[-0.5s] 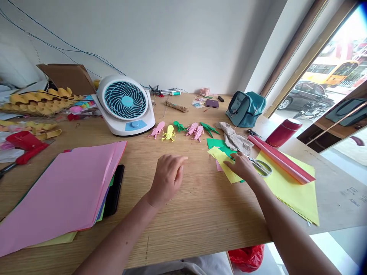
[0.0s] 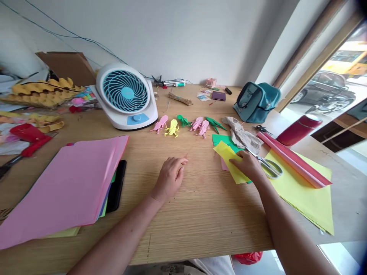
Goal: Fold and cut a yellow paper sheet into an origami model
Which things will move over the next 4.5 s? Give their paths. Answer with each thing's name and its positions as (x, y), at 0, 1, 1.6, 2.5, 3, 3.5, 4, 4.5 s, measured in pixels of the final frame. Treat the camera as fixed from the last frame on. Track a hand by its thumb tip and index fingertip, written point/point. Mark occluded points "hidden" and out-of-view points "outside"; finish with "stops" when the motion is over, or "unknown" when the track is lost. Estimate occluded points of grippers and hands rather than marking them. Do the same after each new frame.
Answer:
large yellow paper sheet: (303, 189) (303, 189) (296, 174) (315, 166) (284, 128) (181, 193) (190, 184) (191, 180)
left hand: (180, 168)/(188, 164) (181, 168)/(187, 165) (181, 168)/(188, 167) (182, 169)/(187, 167) (187, 169)/(189, 170) (144, 144)/(182, 154) (176, 170)/(179, 162) (173, 167)/(176, 163)
right hand: (231, 159)/(235, 157) (272, 186)/(278, 173) (294, 193)/(291, 197) (326, 151)/(334, 153) (312, 82)/(313, 87) (208, 247)/(203, 241) (199, 235)/(192, 231) (228, 194)/(210, 190)

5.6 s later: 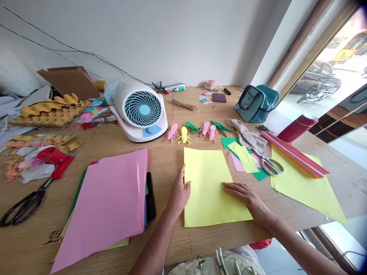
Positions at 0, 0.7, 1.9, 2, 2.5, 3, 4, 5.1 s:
large yellow paper sheet: (211, 186) (210, 174) (215, 186) (214, 186) (211, 185) stops
left hand: (190, 183)/(187, 167) (184, 188)/(193, 180) (204, 193)/(202, 196) (199, 193)/(196, 197) (191, 190)/(188, 195) (192, 187)/(189, 172) (227, 207)/(222, 185) (227, 206)/(221, 186)
right hand: (236, 203)/(223, 191) (238, 194)/(232, 191) (242, 196)/(243, 200) (240, 194)/(244, 200) (236, 188)/(232, 181) (235, 189)/(230, 184) (235, 189)/(231, 185) (223, 168)/(223, 168)

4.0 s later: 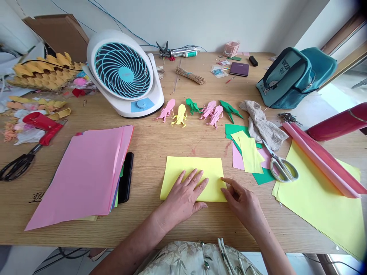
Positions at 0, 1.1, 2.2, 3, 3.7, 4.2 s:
left hand: (207, 205)/(208, 180) (207, 205)/(208, 181) (202, 162)/(199, 167) stops
right hand: (223, 189)/(221, 182) (215, 161)/(216, 161) (221, 158)/(222, 166) (222, 158)/(223, 168) stops

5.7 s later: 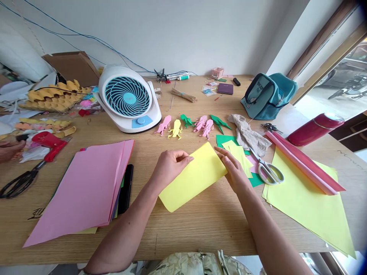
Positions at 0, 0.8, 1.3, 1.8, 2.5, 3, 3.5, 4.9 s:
large yellow paper sheet: (194, 176) (180, 146) (194, 150) (192, 151) (198, 157) (194, 184) (193, 187) (188, 197)
left hand: (194, 158)/(189, 167) (164, 140)/(167, 142) (182, 144)/(180, 152) (180, 144)/(175, 154) (185, 148)/(185, 152) (198, 170)/(197, 166) (193, 171)/(191, 176) (192, 177)/(192, 179)
right hand: (223, 157)/(215, 149) (197, 177)/(195, 171) (195, 174)/(196, 171) (200, 172)/(197, 177) (207, 179)/(197, 173) (212, 171)/(212, 173) (212, 170)/(210, 173) (200, 186)/(194, 184)

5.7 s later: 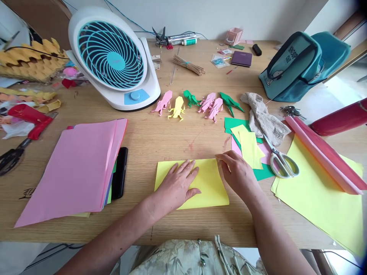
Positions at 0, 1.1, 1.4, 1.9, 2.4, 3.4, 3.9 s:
large yellow paper sheet: (192, 183) (192, 183) (192, 184) (191, 184) (187, 182) (185, 185) (187, 186)
left hand: (200, 191)/(199, 171) (200, 193)/(199, 171) (199, 193)/(200, 171) (200, 192)/(199, 171) (196, 183)/(198, 170) (177, 173)/(193, 171) (180, 175)/(194, 171)
right hand: (221, 160)/(214, 158) (220, 159)/(214, 160) (219, 160)/(214, 160) (216, 163)/(207, 160) (204, 180)/(194, 166) (189, 203)/(177, 185) (191, 229)/(180, 194)

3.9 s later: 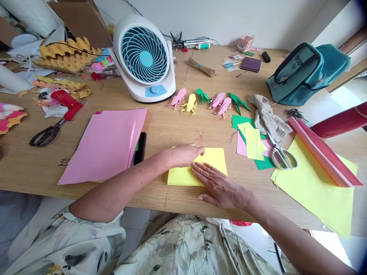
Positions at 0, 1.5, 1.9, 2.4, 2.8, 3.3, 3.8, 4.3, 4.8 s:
left hand: (191, 158)/(203, 156) (205, 166)/(205, 160) stops
right hand: (199, 199)/(191, 171) (192, 226)/(189, 195) (198, 222)/(190, 208) (207, 209)/(203, 208) (205, 208)/(201, 206) (203, 208)/(196, 192) (203, 204)/(200, 188) (214, 205)/(213, 188) (212, 205)/(213, 187)

